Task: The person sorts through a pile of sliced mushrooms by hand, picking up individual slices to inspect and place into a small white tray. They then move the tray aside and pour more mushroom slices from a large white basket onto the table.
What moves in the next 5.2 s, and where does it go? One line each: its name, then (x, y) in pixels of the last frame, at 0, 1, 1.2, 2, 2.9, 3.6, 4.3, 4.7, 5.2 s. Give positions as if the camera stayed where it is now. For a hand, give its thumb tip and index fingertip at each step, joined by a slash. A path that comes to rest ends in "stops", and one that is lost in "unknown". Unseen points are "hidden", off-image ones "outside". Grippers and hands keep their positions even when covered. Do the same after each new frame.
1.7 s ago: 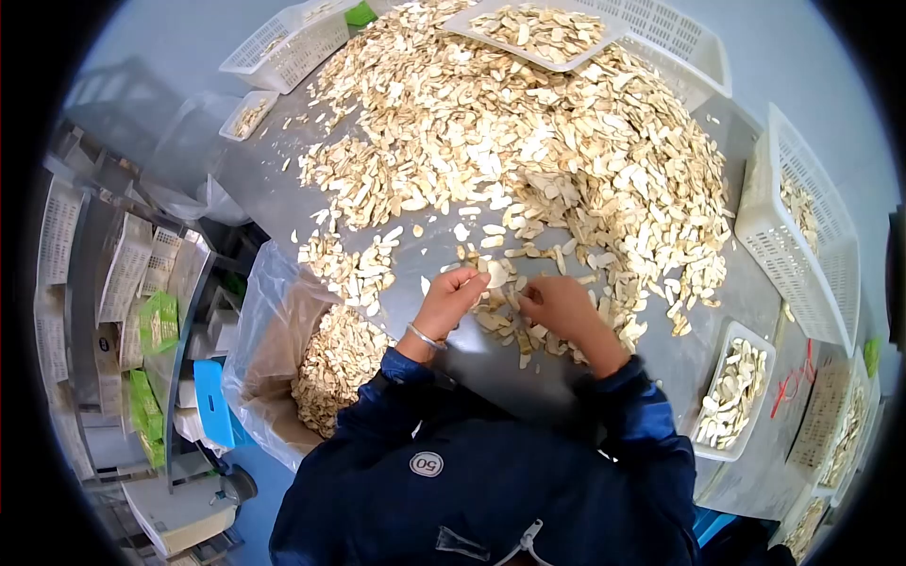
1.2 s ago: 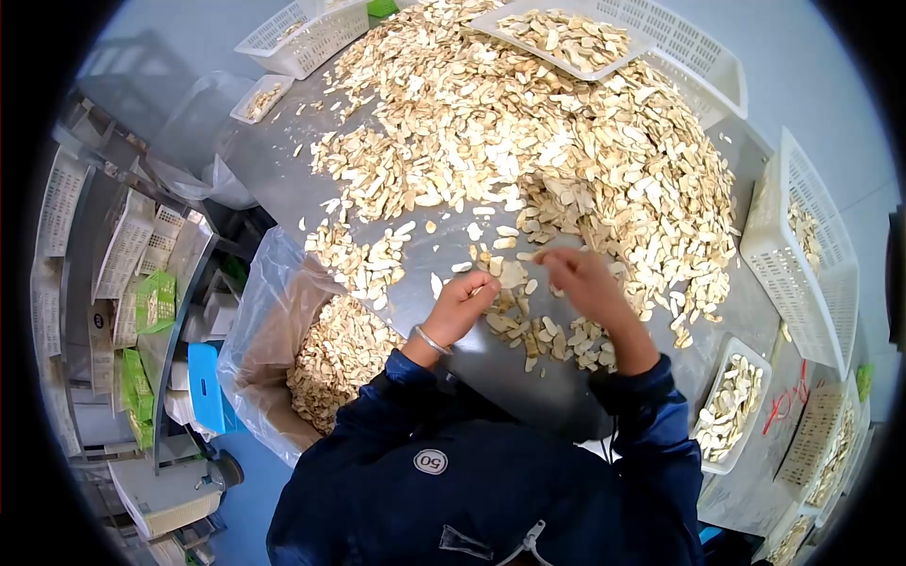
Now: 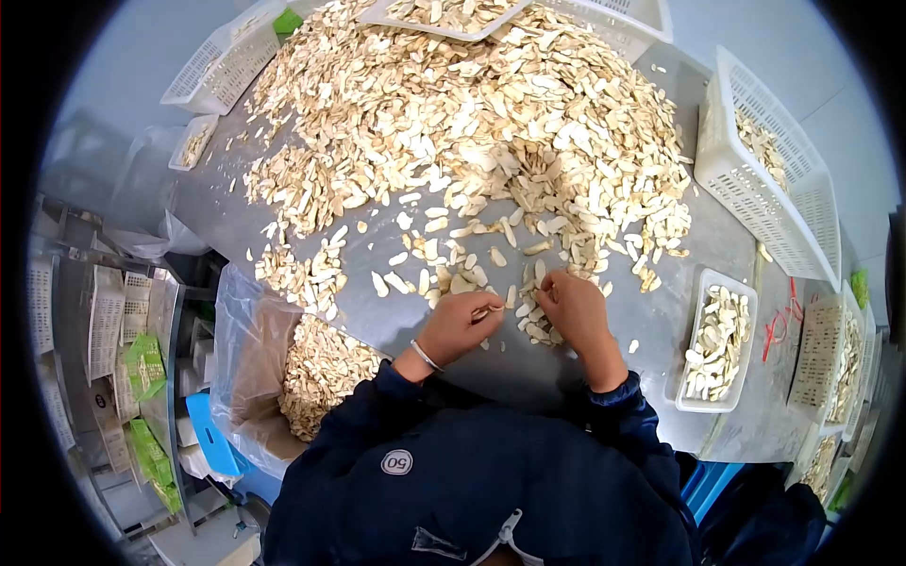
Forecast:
handful of mushroom slices: hidden (492, 323) (494, 329) hidden (512, 311) hidden hidden hidden hidden
left hand: (499, 316)/(501, 307) (500, 300)/(506, 316) (510, 302)/(522, 312) (524, 329)/(521, 317) (531, 314)/(534, 313) (549, 328)/(552, 317) (529, 329)/(525, 315) (531, 324)/(528, 310) (518, 328)/(517, 316)
right hand: (538, 294)/(549, 282) (574, 338)/(574, 318) (569, 341)/(571, 325) (562, 339)/(567, 331) (564, 345)/(571, 328) (602, 321)/(607, 308) (574, 318)/(575, 309) (597, 301)/(603, 293) (632, 146)/(611, 149)

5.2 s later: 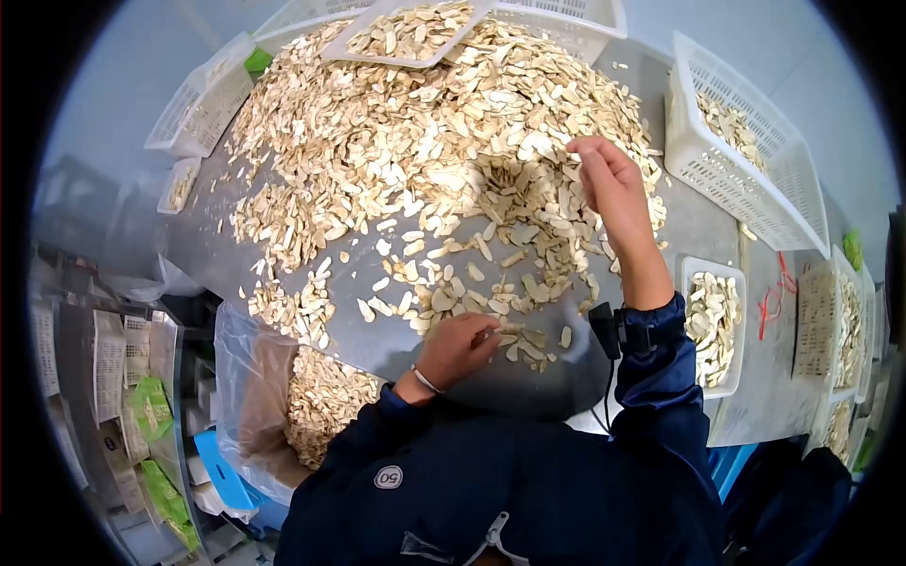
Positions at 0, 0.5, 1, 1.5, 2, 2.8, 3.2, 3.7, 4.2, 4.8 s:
handful of mushroom slices: hidden hidden (483, 336) (479, 355) (492, 360) (494, 359) (501, 359) (512, 351) (517, 335) (514, 337)
left hand: (499, 338)/(496, 327) (503, 341)/(506, 332) (497, 303)/(513, 307) (493, 334)/(505, 326) (505, 345)/(520, 333) (513, 339)/(526, 336) (522, 335)/(534, 335) (532, 329)/(543, 328) (536, 314)/(547, 311) (533, 314)/(545, 311)
right hand: (584, 148)/(565, 154) (547, 248)/(549, 244) (525, 281)/(528, 275) (558, 287)/(560, 280) (571, 313)/(573, 302) (595, 304)/(596, 286) (625, 277)/(633, 264) (618, 259)/(618, 260) (612, 275)/(606, 260) (572, 228)/(576, 217)

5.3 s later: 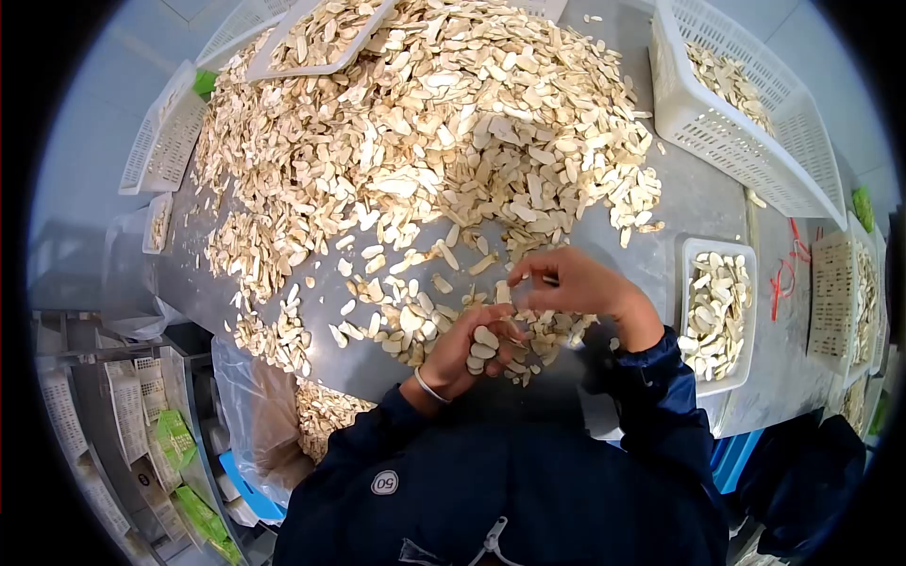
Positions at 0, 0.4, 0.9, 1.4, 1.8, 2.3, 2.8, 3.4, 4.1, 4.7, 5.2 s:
handful of mushroom slices: (481, 348) (477, 356) (480, 352) (476, 348) (485, 347) (487, 370) (512, 375) (558, 394) (534, 391) (541, 425) (546, 462)
long pale mushroom slice: hidden hidden hidden hidden (500, 333) (491, 357) (513, 365) (567, 384) (544, 383) (554, 417) (562, 453)
left hand: (490, 311)/(513, 315) (485, 321)/(505, 325) (479, 315)/(507, 323) (464, 301)/(504, 314) (466, 298)/(511, 310) (492, 316)/(517, 328) (523, 325)/(538, 344) (589, 355)/(586, 374) (563, 376)/(558, 372) (569, 413)/(574, 397) (579, 441)/(573, 444)
right hand: (526, 303)/(521, 286) (532, 221)/(537, 216) (530, 213)/(540, 188) (548, 211)/(555, 210) (521, 311)/(519, 314) (506, 345)/(491, 329) (576, 344)/(580, 340) (613, 379)/(616, 378) (605, 405)/(607, 404) (595, 424)/(600, 419) (587, 442)/(592, 437)

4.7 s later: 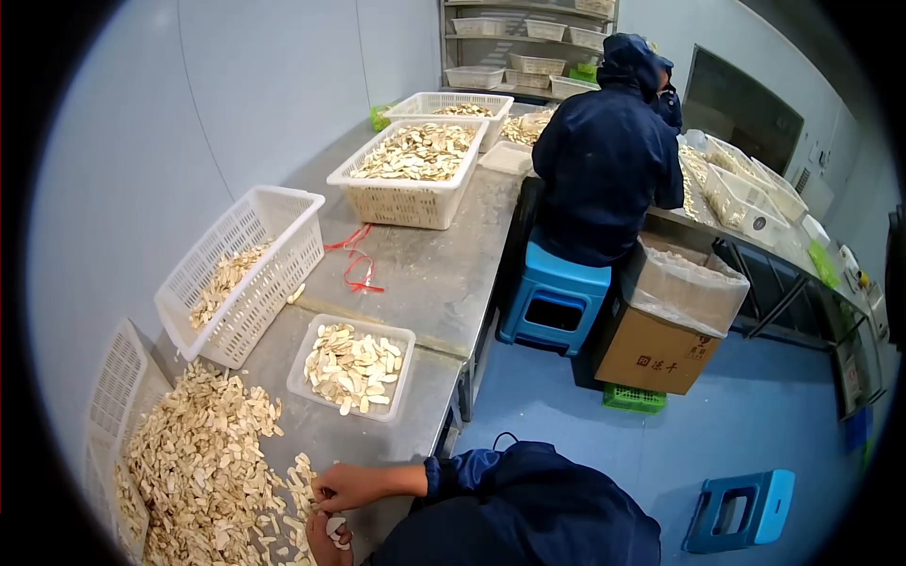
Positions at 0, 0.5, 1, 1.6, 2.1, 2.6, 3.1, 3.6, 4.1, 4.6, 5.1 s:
long pale mushroom slice: (335, 525) (346, 531) (347, 533) (336, 534) (330, 530) (330, 515) (324, 508) (313, 500) (284, 468) (283, 456) (286, 457)
left hand: (326, 517)/(331, 508) (333, 519)/(340, 522) (334, 521)/(341, 532) (322, 520)/(328, 523) (316, 524)/(320, 515) (324, 526)/(328, 520) (333, 523)/(332, 530) (318, 520)/(330, 521) (291, 485)/(300, 488) (285, 469)/(300, 477) (288, 461)/(300, 479)
right hand: (322, 506)/(331, 500) (338, 514)/(346, 507) (345, 515)/(351, 514) (340, 528)/(357, 523) (338, 522)/(348, 519) (333, 507)/(341, 500) (333, 519)/(344, 509) (328, 509)/(337, 502) (301, 466)/(307, 469) (302, 463)/(311, 463) (302, 464)/(312, 464)

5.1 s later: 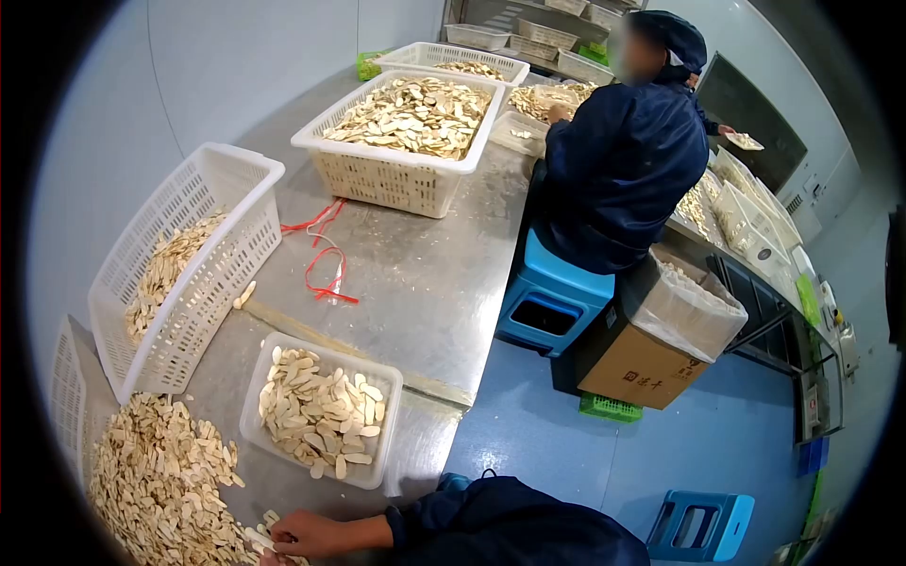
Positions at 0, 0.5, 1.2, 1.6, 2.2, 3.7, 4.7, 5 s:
long pale mushroom slice: (259, 539) (261, 539) (264, 561) outside outside hidden hidden hidden
left hand: (263, 545)/(281, 565) (266, 545)/(282, 559) outside outside outside outside outside outside
right hand: (279, 548)/(290, 543) (279, 550)/(291, 545) outside/(288, 560) outside outside (224, 551)/(215, 547) (231, 555)/(232, 551) outside

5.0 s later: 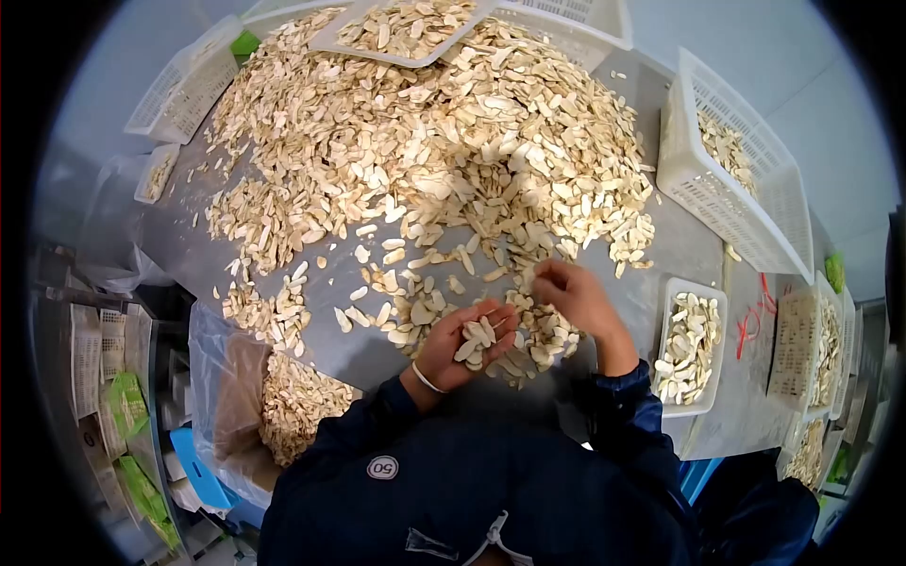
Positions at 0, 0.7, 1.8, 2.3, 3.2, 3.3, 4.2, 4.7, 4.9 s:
handful of mushroom slices: (474, 342) (466, 342) (450, 348) (458, 351) (437, 346) (434, 344) (390, 335) (425, 367) (452, 394)
left hand: (474, 308)/(498, 302) (467, 306)/(485, 302) (452, 311)/(470, 313) (462, 313)/(481, 315) (437, 310)/(454, 310) (433, 308)/(450, 308) (384, 300)/(399, 297) (433, 335)/(456, 342) (469, 370)/(496, 374)
right hand: (536, 281)/(536, 283) (534, 261)/(538, 261) (510, 275)/(509, 259) (528, 273)/(524, 272) (542, 275)/(547, 273) (545, 274)/(552, 274) (492, 331)/(498, 322) (546, 342)/(550, 328) (535, 353)/(538, 337)

